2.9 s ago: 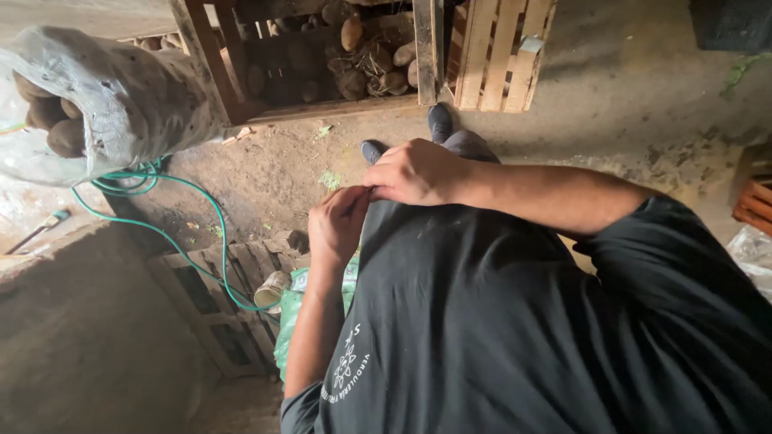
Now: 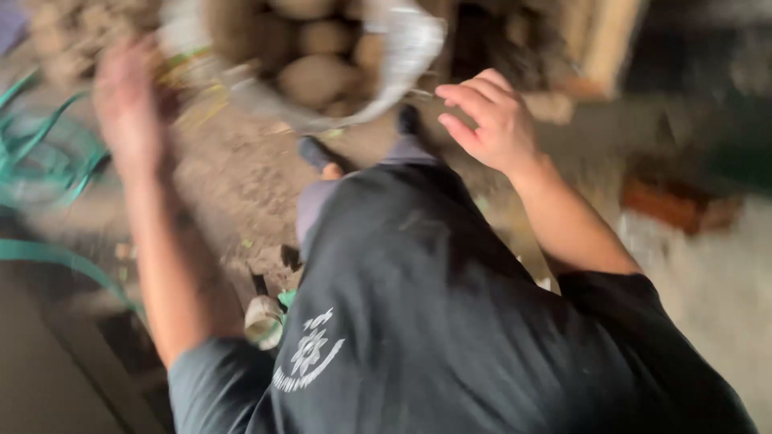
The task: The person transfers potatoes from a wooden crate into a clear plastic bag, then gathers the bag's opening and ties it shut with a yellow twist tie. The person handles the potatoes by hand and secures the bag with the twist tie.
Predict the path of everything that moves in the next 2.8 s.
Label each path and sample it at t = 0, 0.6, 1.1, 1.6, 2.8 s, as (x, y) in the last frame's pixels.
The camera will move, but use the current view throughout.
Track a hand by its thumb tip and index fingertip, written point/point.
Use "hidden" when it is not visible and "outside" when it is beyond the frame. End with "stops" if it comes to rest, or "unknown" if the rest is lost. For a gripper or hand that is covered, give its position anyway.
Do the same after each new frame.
left hand: (146, 61)/(153, 49) (283, 236)/(284, 252) (336, 229)/(330, 240) (318, 164)/(269, 148) (249, 131)/(264, 121)

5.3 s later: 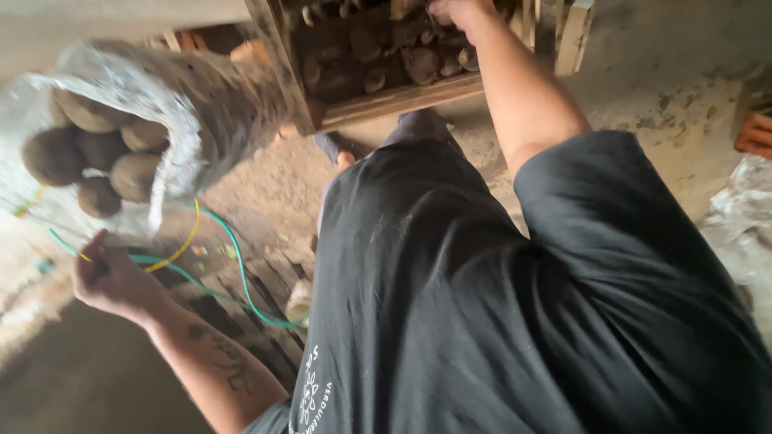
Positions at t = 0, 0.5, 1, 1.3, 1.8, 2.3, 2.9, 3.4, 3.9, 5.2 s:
yellow twist tie: (179, 251) (154, 245) (139, 243) (144, 242) (134, 264) (357, 81) (356, 61) (359, 64) (349, 50) (279, 160)
brown sprouted potato: hidden (450, 43) (410, 79) (410, 69) (416, 54) (414, 54) (393, 62) (396, 60) (377, 52) (294, 100)
left hand: (109, 257)/(107, 231) (122, 237)/(119, 234) (127, 235)/(125, 232) (126, 237)/(124, 231) (150, 248)/(104, 233) (378, 84)/(358, 65) (385, 55)/(369, 69) (394, 61)/(382, 63) (382, 47)/(369, 48) (313, 169)/(229, 118)
right hand: (440, 6)/(436, 5) (472, 7)/(465, 31) (433, 84)/(441, 50) (433, 50)/(436, 29) (439, 49)/outside (411, 54)/(413, 21) (406, 73)/(396, 50) (405, 71)/(411, 75) (397, 74)/(421, 82) (350, 69)/(328, 35)

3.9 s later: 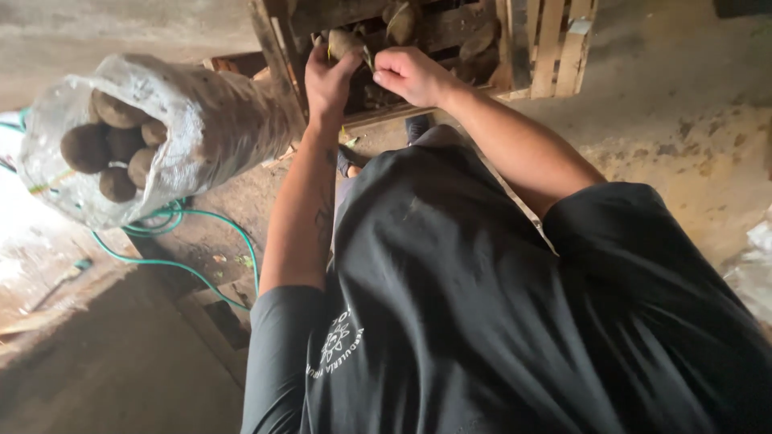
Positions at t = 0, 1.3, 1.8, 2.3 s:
yellow twist tie: (330, 51) (255, 139) (147, 217) (134, 214)
brown sprouted potato: (344, 46) (247, 69) (169, 116) (138, 126)
left hand: (358, 48)/(350, 50) (284, 148)/(214, 100) (204, 175)/(199, 177) (201, 199)/(175, 176)
right hand: (374, 74)/(395, 80) (311, 55)/(296, 28) (223, 92)/(216, 83) unknown

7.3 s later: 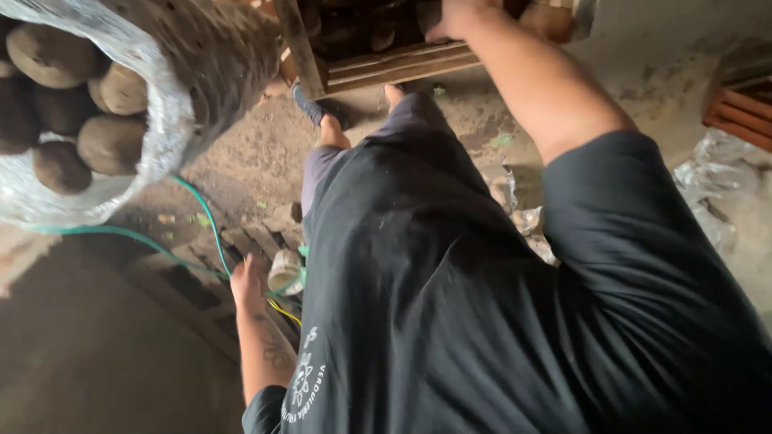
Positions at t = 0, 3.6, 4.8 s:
yellow twist tie: (282, 311) (240, 193) (240, 244)
tan oval potato: hidden (135, 89) (129, 123)
left hand: (248, 254)/(253, 266) (189, 176)/(197, 199) (203, 198)/(213, 213)
right hand: (424, 41)/(448, 19) (172, 108)/(177, 73) outside

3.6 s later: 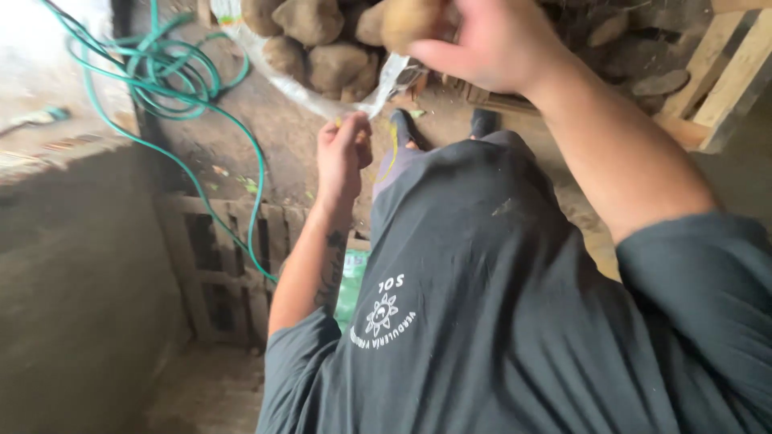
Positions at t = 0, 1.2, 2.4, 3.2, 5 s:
yellow twist tie: (393, 147) (344, 197) hidden (289, 125) (349, 212)
tan oval potato: (413, 22) (371, 50) stops
left hand: (363, 115)/(359, 135) (338, 145)/(337, 162) (330, 98)/(326, 127) (311, 116)/(294, 141) (282, 147)/(302, 157)
right hand: (419, 49)/(437, 27) (630, 67)/(634, 72) (379, 36)/(378, 64) (310, 98)/(325, 97) unknown

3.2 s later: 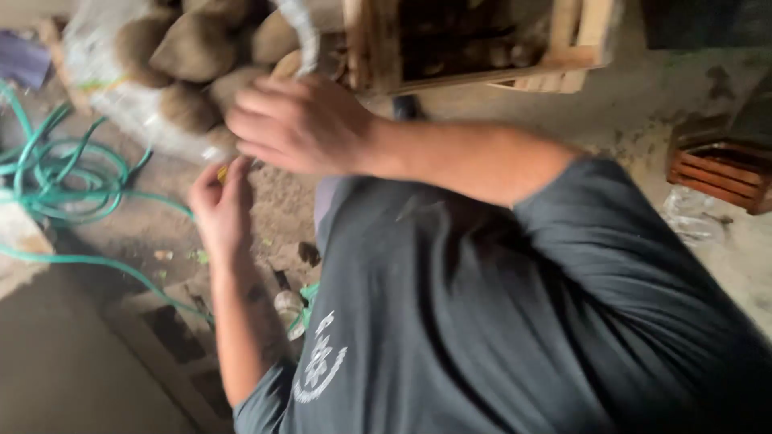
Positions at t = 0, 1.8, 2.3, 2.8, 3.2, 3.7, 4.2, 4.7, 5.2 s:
yellow twist tie: (222, 174) (317, 236) (318, 256) (306, 271) (208, 221) (129, 148) outside (139, 137) (253, 195)
left hand: (242, 156)/(234, 188) (224, 198)/(248, 200) (220, 222)/(245, 230) (209, 240)/(228, 250) (121, 154)/(134, 171) unknown

